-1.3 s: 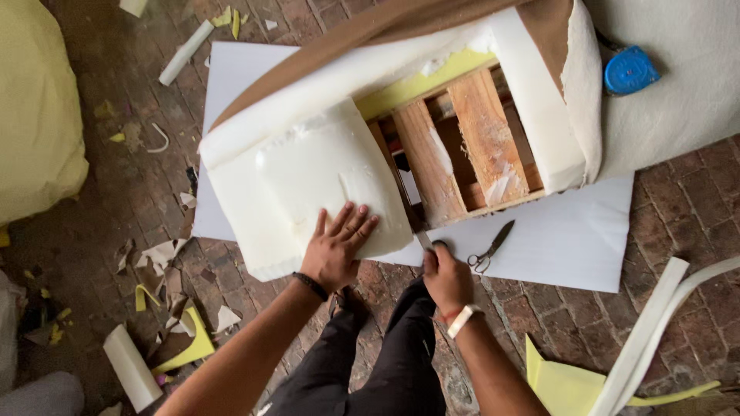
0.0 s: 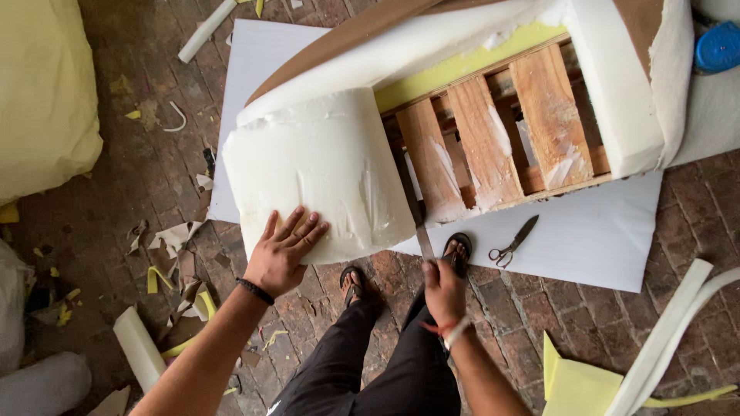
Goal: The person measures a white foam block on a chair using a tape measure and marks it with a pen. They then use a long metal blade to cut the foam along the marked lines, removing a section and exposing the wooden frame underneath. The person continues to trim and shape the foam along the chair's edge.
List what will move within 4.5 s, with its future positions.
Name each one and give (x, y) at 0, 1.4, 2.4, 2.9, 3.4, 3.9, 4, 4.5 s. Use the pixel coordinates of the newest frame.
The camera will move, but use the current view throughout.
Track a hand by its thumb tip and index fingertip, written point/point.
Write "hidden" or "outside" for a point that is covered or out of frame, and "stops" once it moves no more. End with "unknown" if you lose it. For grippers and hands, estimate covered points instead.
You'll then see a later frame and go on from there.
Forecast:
white foam sheet: (318, 179) (268, 199) (245, 215) (197, 229) (226, 233) (188, 245) (197, 243) (187, 259)
long metal blade: (414, 208) (391, 224) (374, 240) (339, 206) (291, 187) (339, 230) (329, 217) (310, 212)
left hand: (305, 251)/(326, 224) (238, 286)/(260, 251) (202, 301)/(215, 266) (156, 336)/(149, 293) (192, 339)/(194, 299) (290, 263)/(289, 228) (296, 266)/(288, 231) (260, 279)/(260, 243)
right hand: (427, 258)/(428, 256) (403, 263)/(406, 264) (375, 257)/(378, 256) (358, 257)/(360, 257) (327, 244)/(334, 245) (356, 271)/(359, 273) (353, 266)/(358, 268) (340, 268)/(344, 270)

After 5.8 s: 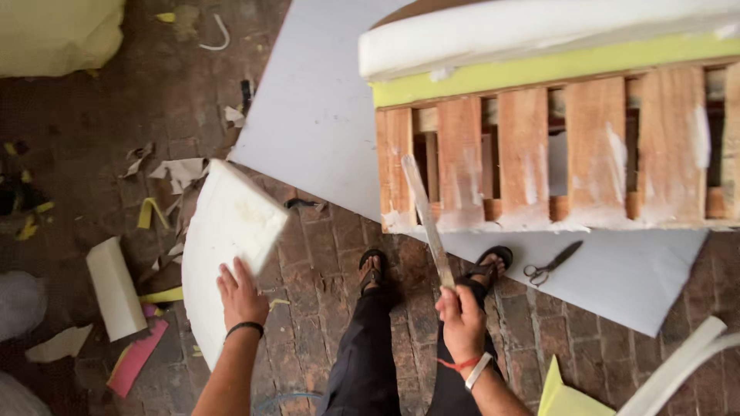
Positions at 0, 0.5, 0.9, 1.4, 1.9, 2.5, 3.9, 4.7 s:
white foam sheet: (229, 248) (281, 255) stops
long metal blade: (428, 223) (659, 243) (707, 250) outside outside (688, 126) (628, 146) (596, 126)
blue tape measure: hidden hidden outside outside outside outside outside (727, 166)
left hand: (257, 291)/(238, 258) (405, 259)/(407, 243) (499, 282)/(502, 270) (574, 250)/(569, 232) (518, 221)/(517, 205) (654, 237)/(670, 176) (453, 180)/(446, 178) (454, 174)/(450, 171)
right hand: (445, 294)/(441, 295) (600, 311)/(583, 309) (666, 328)/(645, 326) (731, 262)/(722, 253) outside (685, 227)/(656, 214) (703, 187)/(705, 161) (660, 166)/(665, 165)

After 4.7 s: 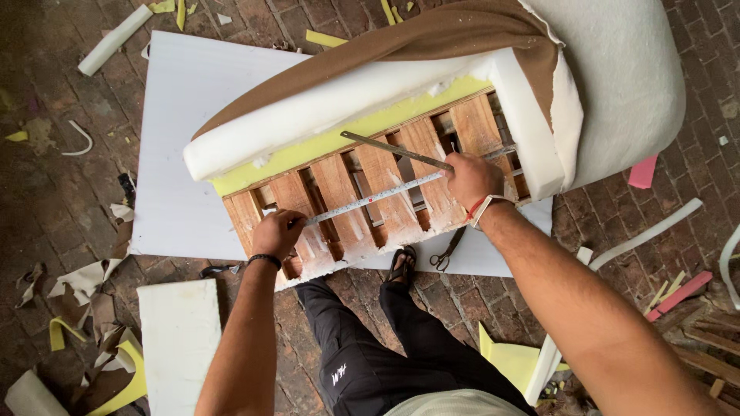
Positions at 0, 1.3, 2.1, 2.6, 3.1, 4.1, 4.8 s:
long metal blade: (395, 151) (423, 132) (407, 158) (459, 183) (466, 148) (486, 200) outside
blue tape measure: (458, 171) (450, 157) (435, 185) (279, 218) (360, 207) (463, 287) outside
left hand: (305, 218)/(304, 215) (242, 237)/(240, 234) (285, 232)/(286, 228) (301, 203)/(302, 205) (361, 173)/(378, 182) (463, 269)/(454, 247) outside
right hand: (444, 170)/(449, 167) (460, 151)/(473, 147) (437, 197)/(446, 180) (457, 220)/(456, 221) (455, 209)/(451, 213) (454, 295)/(458, 260) outside

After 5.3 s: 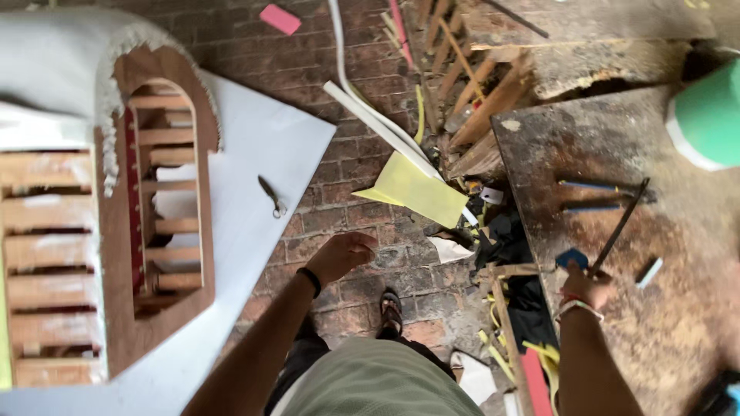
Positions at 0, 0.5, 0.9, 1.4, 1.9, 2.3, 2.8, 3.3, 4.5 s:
long metal blade: (621, 225) (386, 206) (190, 189) (36, 150) outside outside outside outside (29, 141)
left hand: (370, 255)/(373, 244) (288, 251)/(288, 240) (162, 292)/(172, 284) (47, 331)/(62, 328) outside outside outside outside outside
right hand: (568, 254)/(591, 259) (494, 233)/(499, 235) (238, 222)/(239, 229) (99, 174)/(105, 185) outside/(0, 143) outside outside outside (64, 142)/(72, 138)

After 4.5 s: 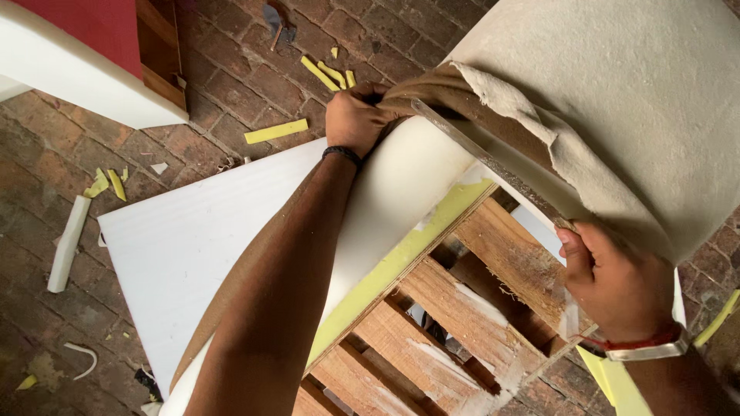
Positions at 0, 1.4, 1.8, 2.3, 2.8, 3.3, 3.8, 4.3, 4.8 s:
long metal blade: (491, 164) (531, 228) (522, 222) (450, 269) (429, 252) (440, 242) (425, 244) (415, 252) (413, 243)
brown fabric cover: (416, 95) (419, 112) (421, 109) (398, 117) (425, 118) (455, 118) (443, 119) (434, 118) (435, 119)
long white foam padding: (370, 225) (370, 225) (370, 225) (283, 272) (319, 285) (303, 288) (302, 287) (304, 293) (305, 295)
left hand: (397, 107)/(390, 94) (400, 115)/(380, 103) (408, 114)/(378, 101) (455, 199)/(415, 137) (443, 182)/(457, 158) (454, 187)/(462, 157) (449, 179)/(443, 171) stops
right hand: (570, 242)/(575, 238) (572, 283)/(580, 278) (581, 297)/(583, 293) (452, 356)/(428, 353) (397, 332)/(386, 324) (406, 328)/(396, 319) (392, 317)/(388, 307) (381, 323)/(376, 315) (375, 318)/(371, 310)

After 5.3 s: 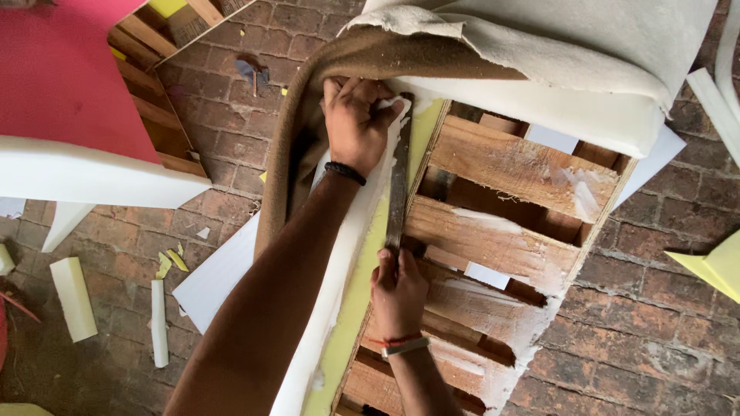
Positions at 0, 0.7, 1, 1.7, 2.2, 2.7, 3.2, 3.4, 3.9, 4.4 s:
long metal blade: (399, 176) (396, 210) (391, 199) (380, 237) (367, 253) (340, 308) (322, 366) (314, 394) (402, 350) (423, 191)
long white foam padding: (333, 272) (327, 276) (330, 264) (331, 265) (332, 222) (321, 234) (317, 266) (314, 269) (325, 220) (328, 282)
left hand: (399, 107)/(389, 101) (395, 180)/(364, 100) (371, 171)/(350, 107) (382, 175)/(352, 108) (345, 291)/(312, 233) (302, 322)/(285, 278) (295, 319)/(288, 279) (293, 321)/(287, 281) (298, 329)/(286, 289) (402, 157)/(366, 131)
right hand: (385, 268)/(381, 267) (394, 290)/(388, 286) (383, 278)/(378, 279) (366, 312)/(362, 315) (348, 330)/(346, 335) (320, 384)/(319, 391) outside outside outside/(389, 413) (411, 278)/(433, 246)

